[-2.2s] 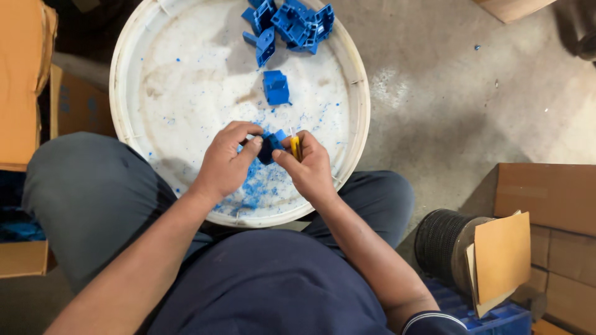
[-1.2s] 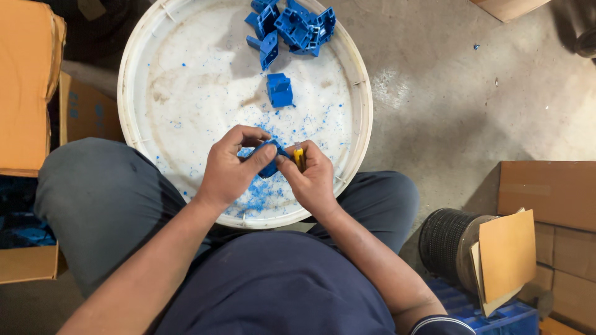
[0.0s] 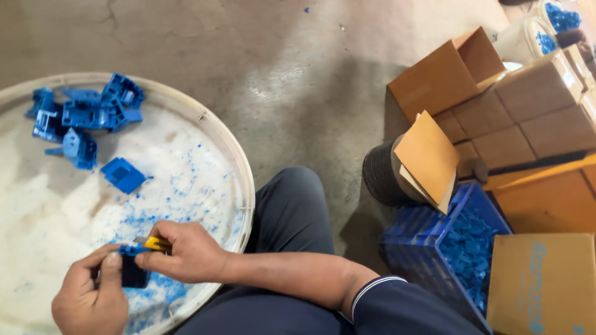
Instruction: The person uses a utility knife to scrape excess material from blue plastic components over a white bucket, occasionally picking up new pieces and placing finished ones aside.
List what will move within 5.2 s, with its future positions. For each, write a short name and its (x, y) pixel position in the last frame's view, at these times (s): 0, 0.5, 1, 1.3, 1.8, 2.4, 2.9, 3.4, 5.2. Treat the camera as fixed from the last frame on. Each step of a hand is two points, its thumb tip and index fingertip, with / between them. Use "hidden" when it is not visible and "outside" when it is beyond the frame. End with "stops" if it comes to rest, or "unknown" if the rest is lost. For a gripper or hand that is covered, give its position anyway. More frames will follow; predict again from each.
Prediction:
blue plastic component: (133, 264) (97, 308) (132, 286) (137, 284) (139, 280) (142, 283) (138, 282) (139, 282) (131, 278)
yellow utility knife: (156, 244) (121, 284) (146, 273) (150, 270) (152, 269) (153, 270) (150, 273) (151, 275) (156, 283)
left hand: (112, 248)/(113, 249) (57, 293)/(87, 291) (109, 256)/(108, 252) (121, 253)/(116, 249) (123, 251)/(119, 247) (125, 252)/(121, 248) (121, 252)/(117, 249) (122, 252)/(117, 249) (112, 250)/(107, 249)
right hand: (140, 263)/(155, 254) (120, 300)/(125, 290) (140, 308)/(135, 273) (139, 326)/(149, 271) (139, 323)/(152, 269) (138, 322)/(161, 269) (133, 322)/(154, 275) (131, 319)/(158, 274) (129, 311)/(170, 280)

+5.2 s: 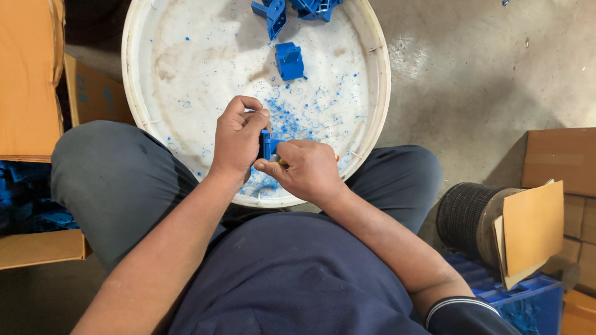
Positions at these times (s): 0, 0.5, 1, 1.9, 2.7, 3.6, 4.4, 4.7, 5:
blue plastic component: (265, 145) (278, 148) (272, 163) (278, 170) (279, 160) (281, 157) (278, 141) (278, 142) (272, 154)
yellow utility knife: (282, 162) (308, 135) (296, 165) (298, 174) (298, 156) (296, 165) (298, 156) (298, 163) hidden
left hand: (267, 113)/(264, 111) (271, 118)/(272, 119) (279, 136)/(279, 150) (291, 141)/(285, 159) (277, 128)/(280, 144) (284, 132)/(282, 147) (280, 143)/(277, 147) (284, 141)/(278, 145) (273, 127)/(273, 141)
right hand: (257, 169)/(291, 167) (281, 125)/(295, 128) (273, 187)/(300, 172) (273, 193)/(299, 184) (268, 186)/(296, 156) (271, 178)/(300, 177) (276, 161)/(302, 167) (277, 161)/(301, 171) (292, 161)/(288, 168)

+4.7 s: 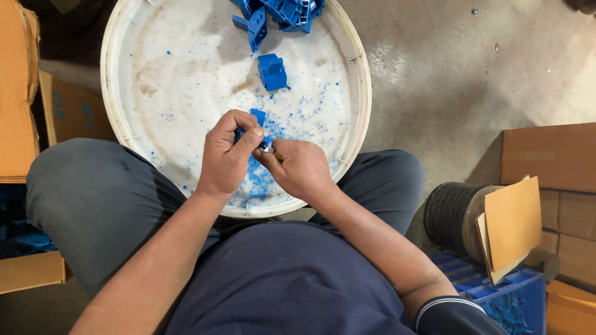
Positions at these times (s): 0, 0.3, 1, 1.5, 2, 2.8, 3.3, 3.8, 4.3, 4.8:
blue plastic component: (254, 131) (248, 144) (247, 148) (248, 149) (249, 148) (246, 150) (251, 149) stops
left hand: (260, 130)/(254, 135) (248, 115)/(249, 130) (248, 115)/(246, 134) (248, 115)/(247, 135) (250, 115)/(244, 136) (240, 110)/(242, 137) (258, 119)/(249, 141) stops
right hand: (254, 153)/(280, 163) (269, 151)/(266, 160) (260, 156)/(260, 151) (259, 157)/(260, 151) (258, 158)/(260, 144) (283, 135)/(273, 127) (247, 181)/(270, 146) (247, 181)/(274, 151) (245, 190)/(274, 149) (244, 183)/(275, 158)

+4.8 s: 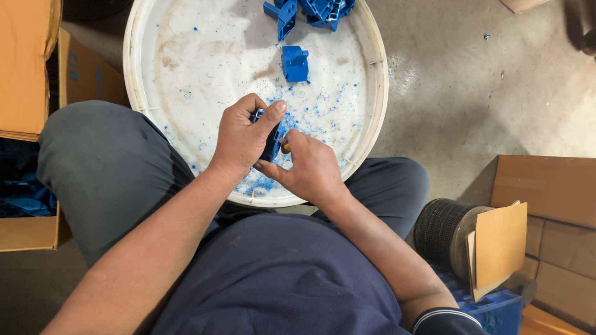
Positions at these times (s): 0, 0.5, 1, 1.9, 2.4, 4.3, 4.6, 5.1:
blue plastic component: (271, 139) (270, 136) (269, 136) (267, 131) (269, 125) (265, 127) (273, 126) (279, 118)
yellow utility knife: (286, 147) (284, 153) (288, 150) (287, 159) (289, 144) hidden hidden hidden
left hand: (283, 105)/(267, 126) (281, 103)/(268, 123) (280, 101)/(269, 122) (268, 97)/(261, 120) (251, 89)/(256, 113) (267, 84)/(265, 104) (275, 89)/(270, 108) (283, 91)/(275, 108)
right hand: (257, 170)/(288, 149) (259, 165)/(289, 158) (258, 165)/(288, 153) (260, 163)/(293, 161) (269, 144)/(286, 157) (264, 124)/(274, 91) (260, 120)/(274, 93) unknown

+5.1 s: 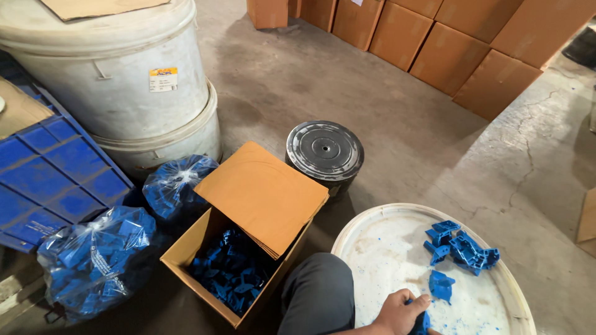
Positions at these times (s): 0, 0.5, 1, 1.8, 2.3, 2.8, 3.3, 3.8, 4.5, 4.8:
blue plastic component: (421, 322) (411, 312) (421, 311) (420, 310) (421, 314) (420, 319) (419, 320) (419, 324) (417, 316) (424, 313)
yellow utility knife: hidden (439, 328) (441, 325) outside (447, 333) (453, 334) outside stops
left hand: (429, 301)/(418, 313) (410, 291)/(410, 299) (427, 289)/(419, 295) (432, 294)/(420, 295) (431, 291)/(420, 295) (435, 299)/(424, 303) (432, 298)/(422, 303) (434, 307)/(423, 310) (427, 293)/(418, 299) (435, 298)/(426, 295)

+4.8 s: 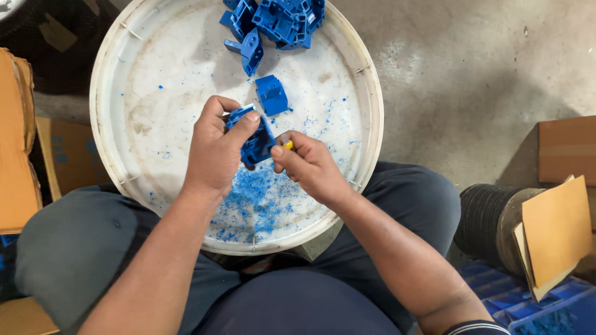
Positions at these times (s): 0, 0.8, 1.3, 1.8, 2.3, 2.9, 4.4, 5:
blue plastic component: (254, 137) (264, 147) (260, 140) (263, 145) (260, 153) (261, 153) (261, 150) (270, 142)
yellow utility knife: (288, 145) (284, 157) (284, 168) (294, 138) (281, 146) (279, 155) (279, 150) (305, 143)
left hand: (254, 113)/(246, 115) (254, 108)/(252, 133) (244, 107)/(250, 124) (264, 117)/(246, 116) (258, 117)/(259, 124) (259, 120)/(256, 124) stops
right hand: (276, 150)/(274, 156) (260, 174)/(284, 157) (260, 177)/(291, 178) (276, 146)/(280, 152) (255, 185)/(275, 154) (251, 183)/(284, 164) (253, 180)/(280, 153) (272, 161)/(279, 126)

